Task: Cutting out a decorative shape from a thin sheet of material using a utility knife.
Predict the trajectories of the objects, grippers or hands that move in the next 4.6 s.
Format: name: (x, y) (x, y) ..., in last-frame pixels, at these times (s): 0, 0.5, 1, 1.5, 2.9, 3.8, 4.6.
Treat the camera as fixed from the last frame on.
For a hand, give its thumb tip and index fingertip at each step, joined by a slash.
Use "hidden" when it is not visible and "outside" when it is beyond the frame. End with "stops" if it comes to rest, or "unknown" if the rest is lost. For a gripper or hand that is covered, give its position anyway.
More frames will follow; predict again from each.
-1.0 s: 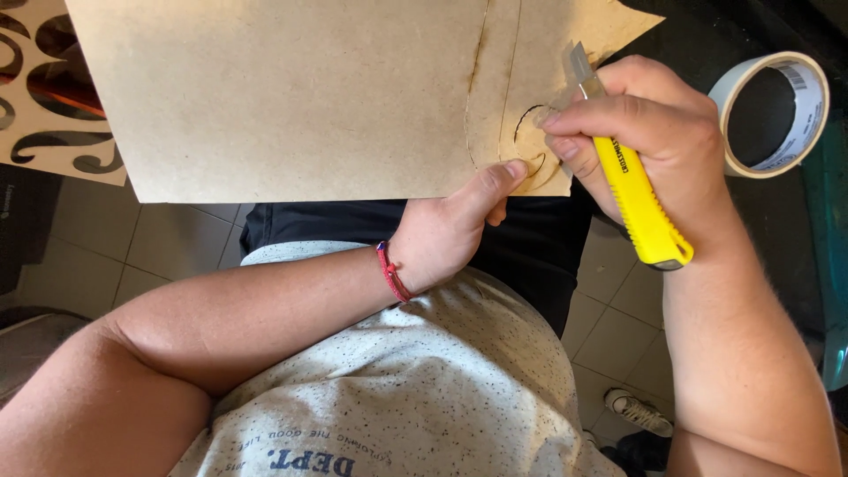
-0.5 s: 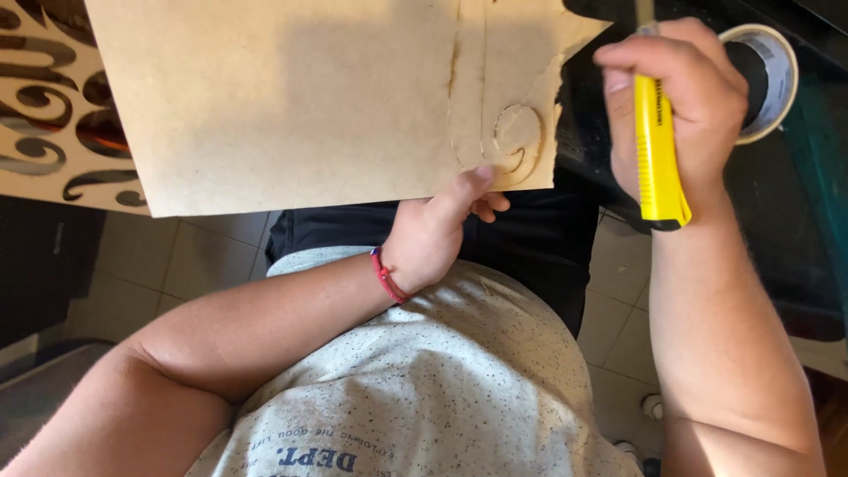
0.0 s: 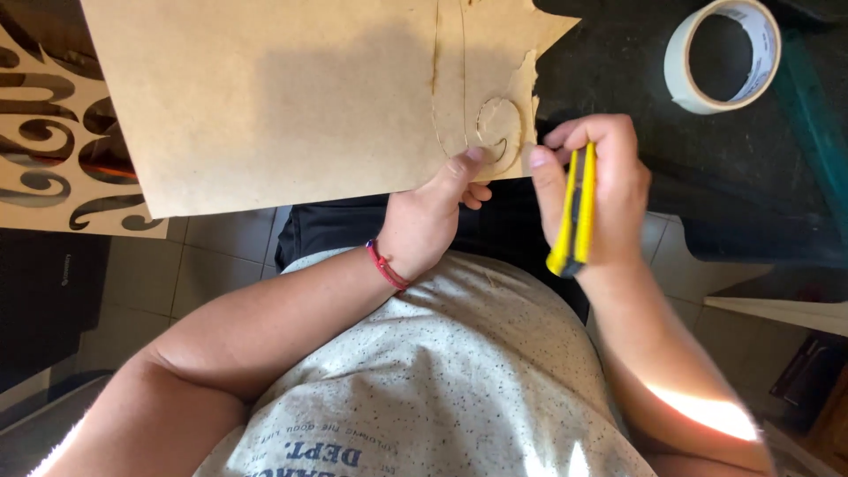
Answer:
tan sheet with scored swirl and torn edge: (318, 69) (329, 49) (335, 46) (347, 27) (350, 55) (357, 67) (367, 48)
yellow utility knife: (576, 201) (563, 198) (549, 198) (568, 200) (652, 47) stops
left hand: (478, 151)/(490, 178) (472, 153)/(480, 180) (486, 162)/(483, 182) (469, 160)/(467, 171) (448, 192)/(460, 204) (462, 197)/(457, 234) (472, 198)/(472, 201)
right hand: (540, 149)/(571, 147) (524, 140)/(550, 149) (514, 144)/(550, 146) (542, 136)/(566, 141) (494, 200)/(509, 164) (492, 176)/(487, 186) (514, 200)/(535, 167)

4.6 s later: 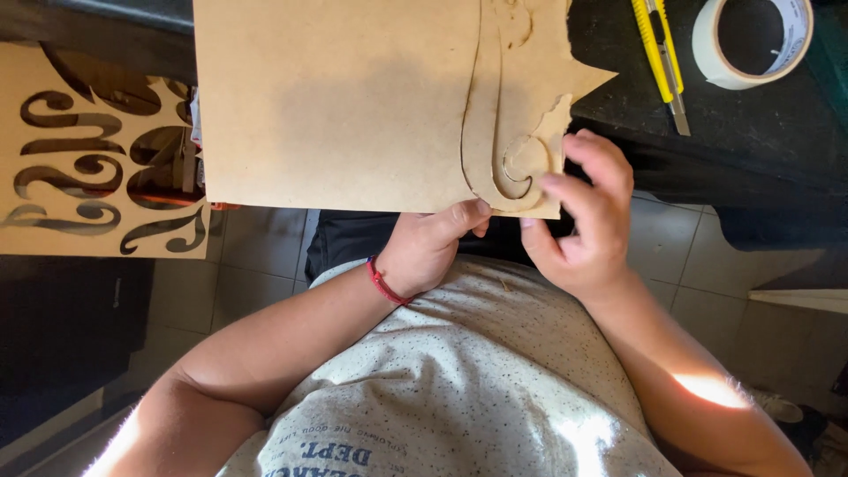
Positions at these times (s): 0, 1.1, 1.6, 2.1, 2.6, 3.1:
tan sheet with scored swirl and torn edge: (382, 77) (396, 65) (410, 62) (406, 72) (396, 83) (398, 96)
left hand: (486, 208)/(487, 212) (479, 199)/(516, 186) (489, 255)/(500, 244) (458, 263)/(425, 268) (454, 231)/(468, 209) (386, 224)/(389, 226)
right hand: (526, 208)/(544, 177) (549, 144)/(539, 142) (562, 159)/(556, 147) (570, 163)/(564, 149) (652, 70)/(687, 24) (657, 87)/(684, 75)

